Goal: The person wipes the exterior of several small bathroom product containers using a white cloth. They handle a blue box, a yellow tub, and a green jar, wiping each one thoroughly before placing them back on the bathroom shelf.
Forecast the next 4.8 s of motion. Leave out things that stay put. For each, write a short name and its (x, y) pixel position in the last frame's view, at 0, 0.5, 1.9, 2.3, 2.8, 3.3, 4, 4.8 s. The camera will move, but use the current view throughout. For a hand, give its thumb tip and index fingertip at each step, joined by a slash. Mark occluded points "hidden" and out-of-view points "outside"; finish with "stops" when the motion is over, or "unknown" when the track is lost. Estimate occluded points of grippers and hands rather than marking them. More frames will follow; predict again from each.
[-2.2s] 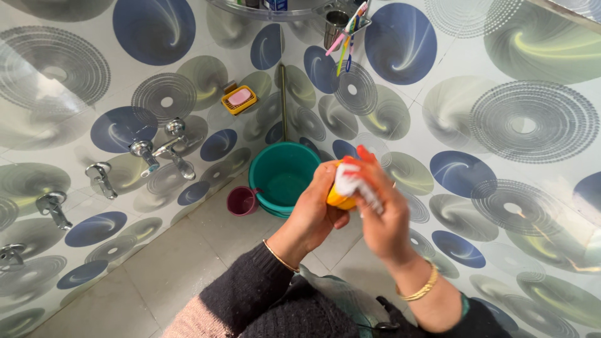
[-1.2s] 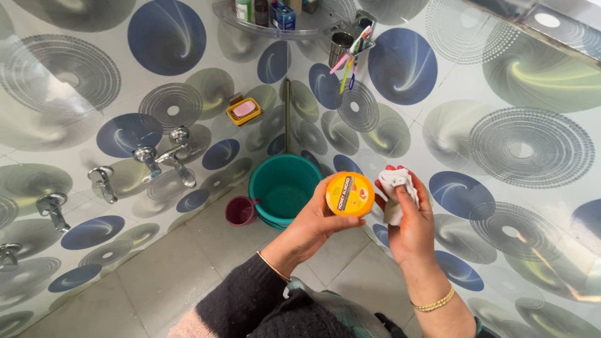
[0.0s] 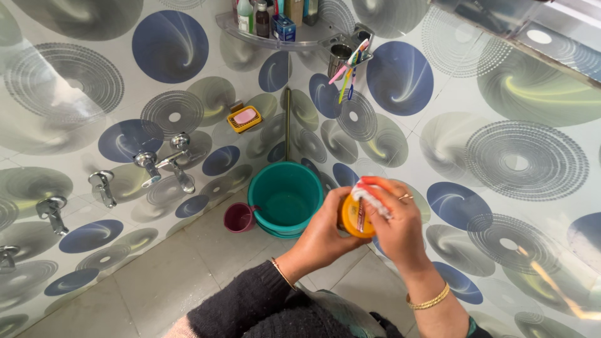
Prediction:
yellow tub: (358, 216) (357, 197) (307, 60) (330, 35) (328, 53) (329, 21) stops
white cloth: (370, 198) (341, 209) (348, 121) (358, 110) (360, 117) (414, 129) (532, 238) (535, 242)
left hand: (372, 241)/(353, 190) (369, 230)/(353, 184) (318, 90)/(304, 55) (328, 59)/(329, 33) (323, 76)/(328, 56) (393, 84)/(405, 80) outside outside
right hand: (367, 202)/(364, 187) (351, 216)/(350, 200) (352, 106)/(346, 119) (363, 100)/(357, 107) (366, 107)/(361, 114) (411, 126)/(418, 118) (541, 234)/(537, 220) (544, 239)/(536, 225)

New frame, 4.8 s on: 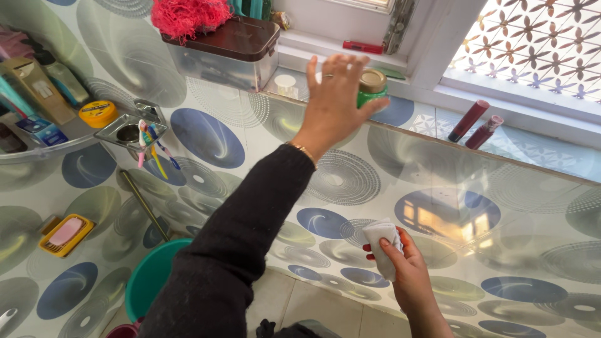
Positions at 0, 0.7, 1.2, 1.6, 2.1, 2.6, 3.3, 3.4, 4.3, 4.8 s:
white cloth: (382, 245) (329, 201) (193, 233) (100, 279) outside outside (95, 336) outside outside outside
green jar: (371, 94) (314, 197) (198, 247) (108, 295) (82, 326) (48, 332) (91, 322) (88, 320) (82, 311) (79, 321)
gold jar lid: (372, 80) (312, 186) (195, 239) (152, 267) (90, 307) (77, 311) (69, 335) (60, 337) (56, 328) (56, 334)
left hand: (385, 103)/(362, 61) (325, 204)/(323, 170) (208, 247)/(208, 219) (118, 298)/(121, 261) (57, 324)/(96, 293) (41, 331)/(59, 305) (76, 291)/(105, 312) (72, 290)/(103, 310) (56, 290)/(84, 312) (56, 296)/(87, 306)
right hand: (384, 242)/(380, 226) (332, 214)/(331, 183) (195, 265)/(185, 237) (107, 321)/(92, 294) outside/(88, 291) (73, 331)/(107, 282) outside outside/(41, 335) outside/(44, 310) outside/(42, 318)

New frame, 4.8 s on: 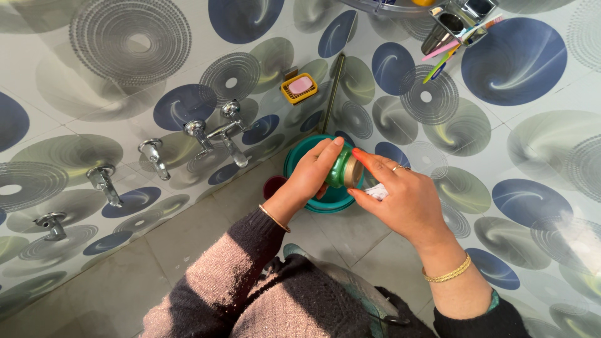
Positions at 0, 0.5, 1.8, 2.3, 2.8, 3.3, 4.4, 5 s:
white cloth: (377, 192) (377, 186) (377, 206) (381, 193) (380, 194) (374, 203) (375, 201) (380, 196)
green jar: (339, 169) (342, 165) (349, 169) (357, 176) (356, 176) (339, 184) (340, 178) (346, 175)
gold jar lid: (353, 171) (354, 168) (366, 169) (368, 179) (368, 179) (354, 187) (354, 184) (358, 178)
left hand: (337, 139)/(341, 161) (340, 139)/(343, 155) (353, 153)/(355, 151) (354, 153)/(355, 171) (351, 156)/(360, 161) (341, 154)/(346, 182) (336, 149)/(343, 168) (343, 157)/(347, 161)
right hand: (352, 193)/(355, 152) (349, 188)/(360, 148) (362, 177)/(365, 167) (351, 199)/(376, 168) (354, 195)/(376, 171) (360, 206)/(351, 183) (353, 203)/(357, 165) (350, 203)/(364, 162)

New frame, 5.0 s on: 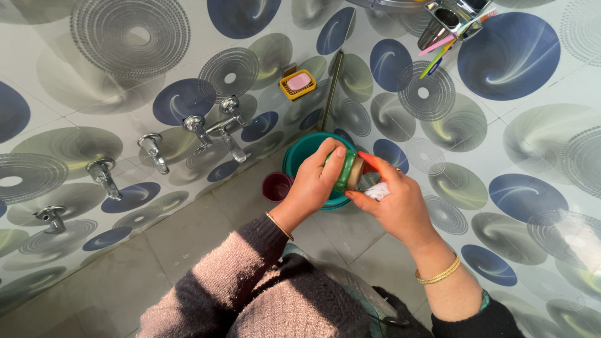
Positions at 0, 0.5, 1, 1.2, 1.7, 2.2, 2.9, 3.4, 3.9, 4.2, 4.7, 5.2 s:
white cloth: (377, 191) (374, 210) (366, 196) (359, 203) (359, 183) (339, 191) (348, 169) (387, 142) (387, 139) (390, 132) (383, 145) (373, 165)
green jar: (344, 170) (358, 175) (349, 167) (350, 165) (340, 162) (347, 159) (360, 161) (373, 163) (367, 157) (375, 156) (370, 165) (361, 166)
gold jar lid: (356, 173) (357, 171) (359, 170) (362, 168) (351, 160) (360, 160) hidden hidden hidden hidden hidden hidden
left hand: (341, 151)/(345, 156) (364, 177)/(359, 153) (343, 147)/(352, 154) (345, 151)/(350, 153) (334, 139)/(359, 159) (336, 135)/(356, 147) (354, 152)/(366, 157) (375, 177)/(369, 140) (366, 155)/(364, 143) (381, 172)/(372, 136) (375, 166)/(369, 143) (355, 145)/(362, 152)
right hand: (348, 197)/(362, 157) (379, 168)/(359, 181) (347, 188)/(368, 151) (351, 187)/(371, 155) (354, 186)/(358, 173) (350, 200)/(344, 185) (357, 190)/(349, 173) (401, 163)/(391, 140) (389, 153)/(392, 137) (401, 143)/(388, 134) (393, 156)/(382, 147) (356, 180)/(381, 151)

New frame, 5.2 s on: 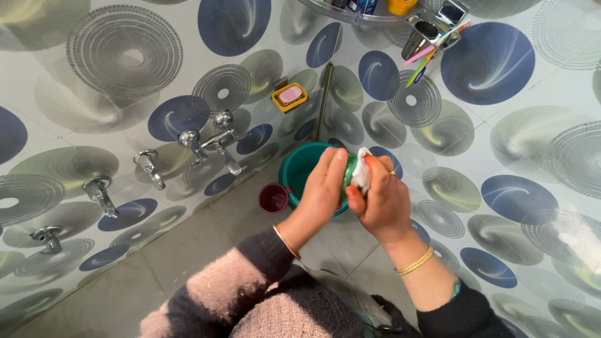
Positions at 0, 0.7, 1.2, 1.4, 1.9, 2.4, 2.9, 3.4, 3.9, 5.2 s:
white cloth: (361, 170) (368, 161) (374, 165) (362, 167) (364, 155) (374, 163) (345, 165) (356, 154) (373, 162) (366, 153)
green jar: (349, 172) (342, 169) (353, 183) (342, 170) (348, 178) (362, 183) (356, 181) (350, 179) (365, 185) (351, 178)
gold jar lid: hidden (351, 164) (356, 170) (344, 157) (347, 164) (359, 171) (360, 171) (360, 171) (361, 171) hidden
left hand: (343, 152)/(351, 159) (322, 155)/(348, 159) (357, 182)/(357, 156) (348, 171)/(341, 153) (355, 182)/(345, 158) (363, 196)/(359, 169) (362, 190)/(356, 156) (366, 194)/(356, 153) (371, 206)/(362, 159) (365, 189)/(357, 155)
right hand: (345, 186)/(367, 157) (373, 178)/(379, 151) (376, 165)/(373, 161) (365, 182)/(372, 152) (376, 169)/(365, 140) (391, 165)/(372, 146) (349, 183)/(341, 162) (372, 171)/(367, 143) (392, 163)/(372, 147) (364, 175)/(356, 153)

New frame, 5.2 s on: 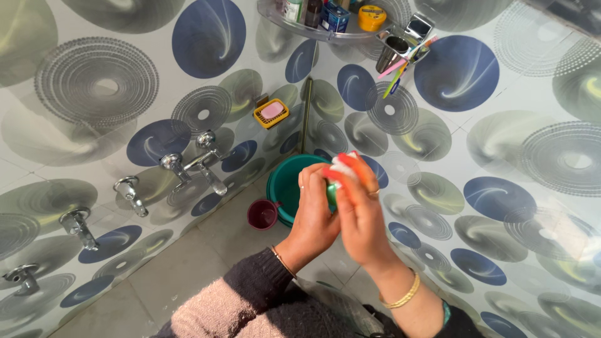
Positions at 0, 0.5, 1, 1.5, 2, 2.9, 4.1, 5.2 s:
white cloth: (343, 169) (347, 176) (364, 195) (338, 183) (340, 178) (326, 177) (375, 196) (428, 163)
green jar: (332, 193) (339, 198) (348, 202) (330, 197) (329, 198) hidden (361, 200) (404, 167)
gold jar lid: hidden (336, 184) (343, 186) (330, 180) hidden hidden (356, 187) (408, 161)
left hand: (347, 203)/(336, 171) (344, 210)/(333, 173) (354, 216)/(340, 178) (344, 209)/(329, 177) (342, 203)/(331, 170) (334, 196)/(322, 172) (370, 211)/(360, 178) (418, 185)/(398, 130)
right hand: (343, 190)/(333, 169) (352, 177)/(345, 160) (363, 166)/(340, 157) (342, 184)/(337, 159) (337, 192)/(342, 161) (308, 206)/(313, 170) (373, 174)/(347, 176) (439, 174)/(432, 155)

